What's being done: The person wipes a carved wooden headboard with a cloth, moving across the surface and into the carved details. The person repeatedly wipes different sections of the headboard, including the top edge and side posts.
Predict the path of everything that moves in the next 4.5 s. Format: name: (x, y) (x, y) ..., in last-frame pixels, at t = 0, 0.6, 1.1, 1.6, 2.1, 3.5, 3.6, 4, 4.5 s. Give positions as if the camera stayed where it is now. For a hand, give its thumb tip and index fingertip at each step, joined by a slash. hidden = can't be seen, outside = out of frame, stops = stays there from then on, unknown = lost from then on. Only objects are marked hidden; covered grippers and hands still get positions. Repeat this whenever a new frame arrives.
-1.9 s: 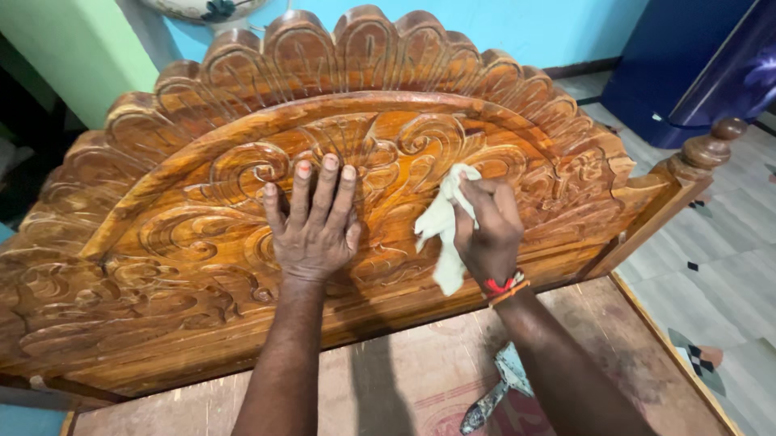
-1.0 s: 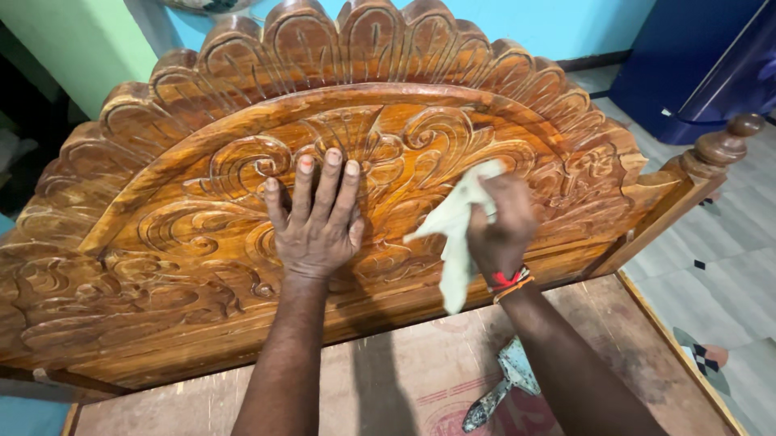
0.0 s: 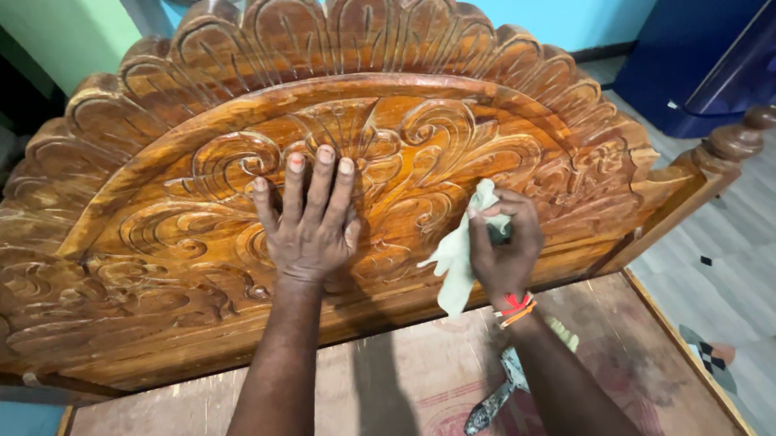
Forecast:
pale cream wiping cloth: (464, 247) (468, 271) (466, 287) (460, 331) (426, 397) (406, 420) (408, 410) (372, 369) (390, 396)
left hand: (348, 203)/(346, 159) (349, 202)/(345, 157) (351, 205)/(344, 161) (433, 309)/(429, 325) (415, 316)/(419, 325) (373, 417)/(372, 408) (366, 420)/(364, 409) outside (343, 430)/(338, 406)
right hand: (471, 207)/(493, 204) (506, 230)/(508, 223) (494, 257)/(481, 239) (478, 297)/(462, 278) (456, 381)/(438, 323) (433, 381)/(402, 401) (444, 370)/(404, 386) (410, 364)/(382, 341) (370, 374)/(365, 321)

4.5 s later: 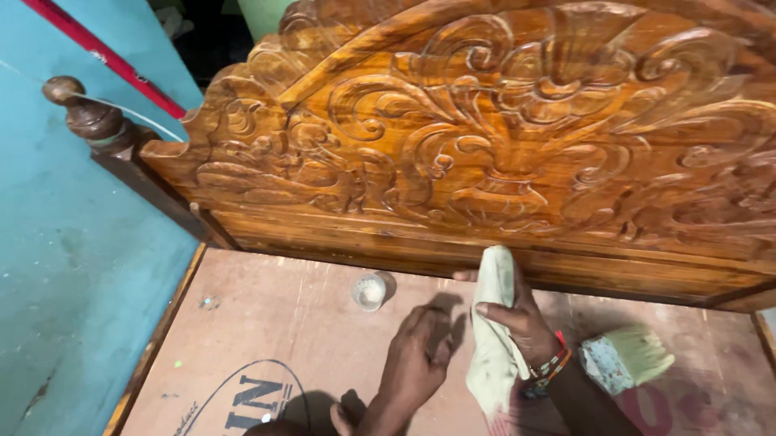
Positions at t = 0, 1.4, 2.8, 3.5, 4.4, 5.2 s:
pale cream wiping cloth: (495, 333) (421, 314) (687, 186) (672, 166) (654, 193) (632, 191)
left hand: (443, 345)/(442, 324) (364, 304)/(352, 276) (565, 144)/(625, 97) (578, 136)/(620, 98) stops
right hand: (482, 307)/(485, 259) (398, 291)/(380, 292) (687, 173)/(709, 142) (670, 146)/(688, 128) (658, 171)/(669, 164) (637, 183)/(654, 173)

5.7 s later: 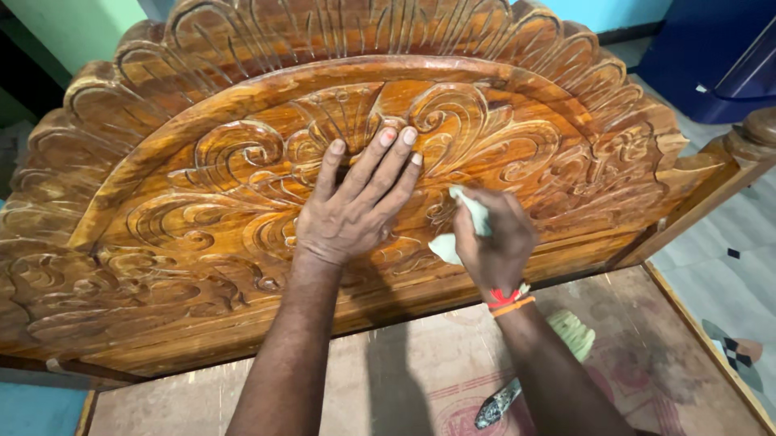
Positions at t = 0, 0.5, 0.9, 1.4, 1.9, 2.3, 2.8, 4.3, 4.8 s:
pale cream wiping cloth: (461, 225) (463, 233) (449, 257) (434, 275) (437, 280) (410, 272) (395, 252) (390, 263) (415, 295)
left hand: (399, 192)/(414, 154) (399, 192)/(414, 154) (400, 189)/(415, 155) (404, 190)/(418, 154) (406, 189)/(418, 154) (396, 204)/(420, 166) (358, 255)/(358, 201) (361, 243)/(358, 203) (362, 242)/(358, 203)
right hand: (462, 207)/(468, 194) (465, 207)/(474, 203) (451, 223)/(459, 219) (432, 254)/(437, 245) (434, 267)/(432, 257) (413, 257)/(411, 241) (402, 248)/(397, 233) (398, 245)/(399, 233) (420, 256)/(424, 252)

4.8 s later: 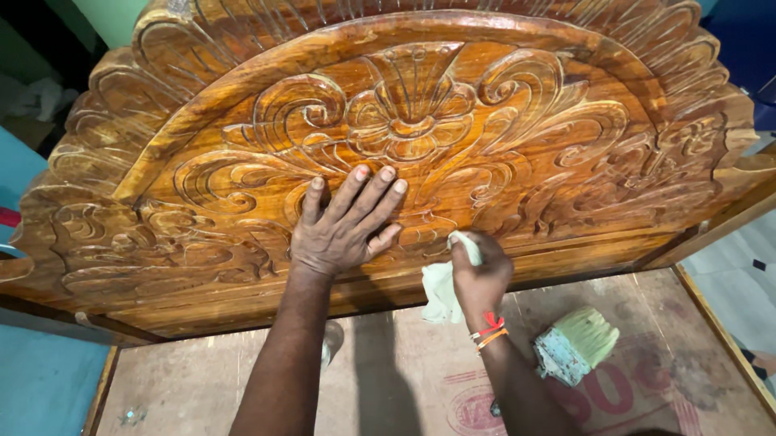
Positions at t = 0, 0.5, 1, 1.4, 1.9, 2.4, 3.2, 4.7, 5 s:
pale cream wiping cloth: (449, 279) (449, 250) (448, 251) (462, 256) (486, 370) outside (331, 269) (240, 224) (222, 209)
left hand: (400, 220)/(401, 178) (402, 222)/(403, 179) (401, 220)/(400, 178) (400, 221)/(400, 177) (415, 310)/(397, 268) outside (309, 207)/(297, 201) (304, 107)/(308, 118) (293, 94)/(300, 100)
right hand: (457, 239)/(460, 234) (455, 237)/(459, 224) (455, 231)/(456, 221) (464, 246)/(462, 236) (469, 321)/(463, 316) outside (389, 52)/outside outside outside

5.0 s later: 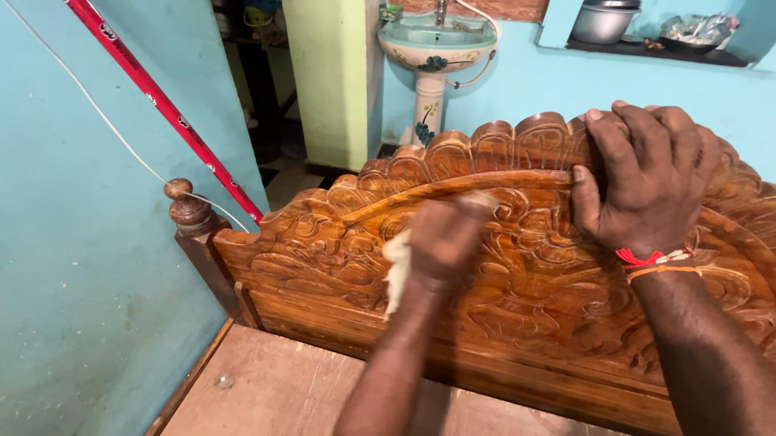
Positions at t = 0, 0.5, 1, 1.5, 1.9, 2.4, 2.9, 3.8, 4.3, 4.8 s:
pale cream wiping cloth: (401, 260) (417, 255) (341, 267) (372, 249) (409, 261) (512, 287) (659, 251) (582, 161) (540, 181) (547, 168)
left hand: (479, 203)/(480, 207) (486, 207)/(494, 202) (367, 189)/(372, 187) (349, 198)/(350, 193) (376, 206)/(384, 202) (499, 241)/(499, 242) (437, 192)/(414, 155) (430, 183)/(404, 147) (426, 182)/(399, 145) (423, 185)/(398, 148)
right hand: (581, 165)/(597, 119) (582, 163)/(600, 115) (592, 165)/(605, 121) (591, 169)/(597, 125) (590, 178)/(615, 117) (571, 252)/(589, 220) (693, 225)/(728, 199) (574, 186)/(581, 167) (553, 192)/(541, 169) (548, 179)/(557, 169)

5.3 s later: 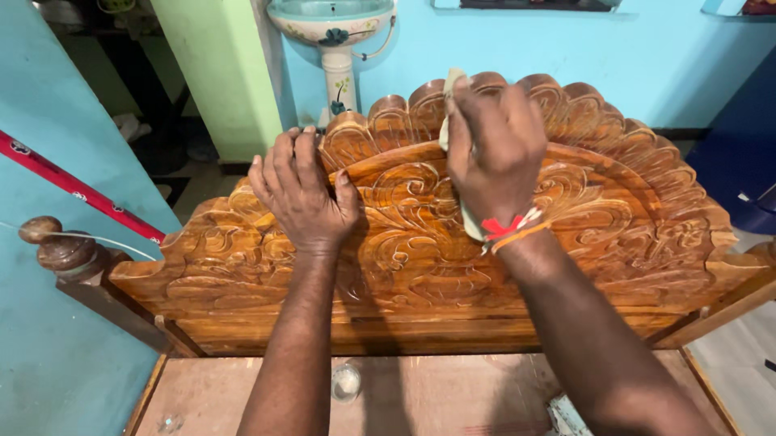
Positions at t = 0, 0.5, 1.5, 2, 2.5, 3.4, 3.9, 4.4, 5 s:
pale cream wiping cloth: (456, 145) (426, 126) (427, 421) (434, 434) (422, 429) (426, 423) (402, 391) (397, 391) (421, 411)
left hand: (341, 168)/(306, 131) (345, 166)/(308, 127) (402, 404)/(406, 396) (407, 414)/(408, 406) (400, 409)/(407, 393) (341, 383)/(335, 378) (347, 401)/(338, 359) (348, 403)/(339, 362) (342, 405)/(330, 356)
right hand: (456, 120)/(461, 102) (428, 141)/(419, 123) (427, 410)/(415, 387) (434, 426)/(436, 425) (446, 421)/(442, 414) (420, 407)/(410, 364) (390, 387)/(366, 374) (374, 387)/(354, 383) (405, 381)/(385, 371)

